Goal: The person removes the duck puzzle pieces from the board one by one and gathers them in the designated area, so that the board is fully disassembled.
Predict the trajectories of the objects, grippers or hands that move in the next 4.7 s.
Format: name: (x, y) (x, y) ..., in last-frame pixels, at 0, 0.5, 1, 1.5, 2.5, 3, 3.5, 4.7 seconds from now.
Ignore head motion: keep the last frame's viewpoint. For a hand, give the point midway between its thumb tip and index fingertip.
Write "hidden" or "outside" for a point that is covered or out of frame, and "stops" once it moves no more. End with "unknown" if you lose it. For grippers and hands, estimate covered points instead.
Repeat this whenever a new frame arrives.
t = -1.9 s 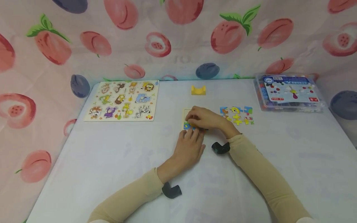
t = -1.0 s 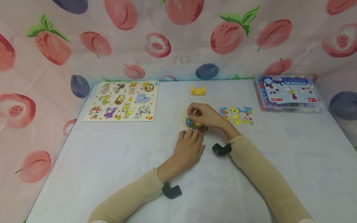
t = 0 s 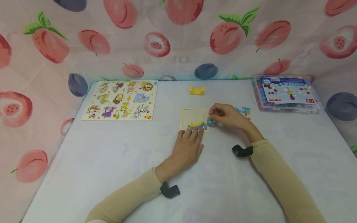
blue and green jigsaw piece: (211, 122) (221, 126) (224, 128) (224, 129) hidden hidden hidden (224, 129)
yellow and blue jigsaw piece: (194, 126) (194, 126) (194, 126) (194, 126) (193, 126) (193, 126) (193, 127) (215, 122)
right hand: (211, 116) (220, 121) (224, 123) (222, 121) (194, 121) (193, 123) (191, 124) (210, 120)

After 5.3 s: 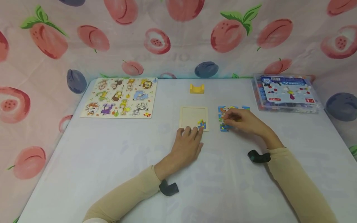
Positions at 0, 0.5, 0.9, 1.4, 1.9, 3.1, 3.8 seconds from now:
blue multicolored corner jigsaw piece: (202, 125) (202, 125) (202, 125) (202, 125) (201, 125) (201, 124) (215, 119)
right hand: (225, 121) (233, 124) (234, 125) (226, 121) (204, 123) (202, 121) (215, 115)

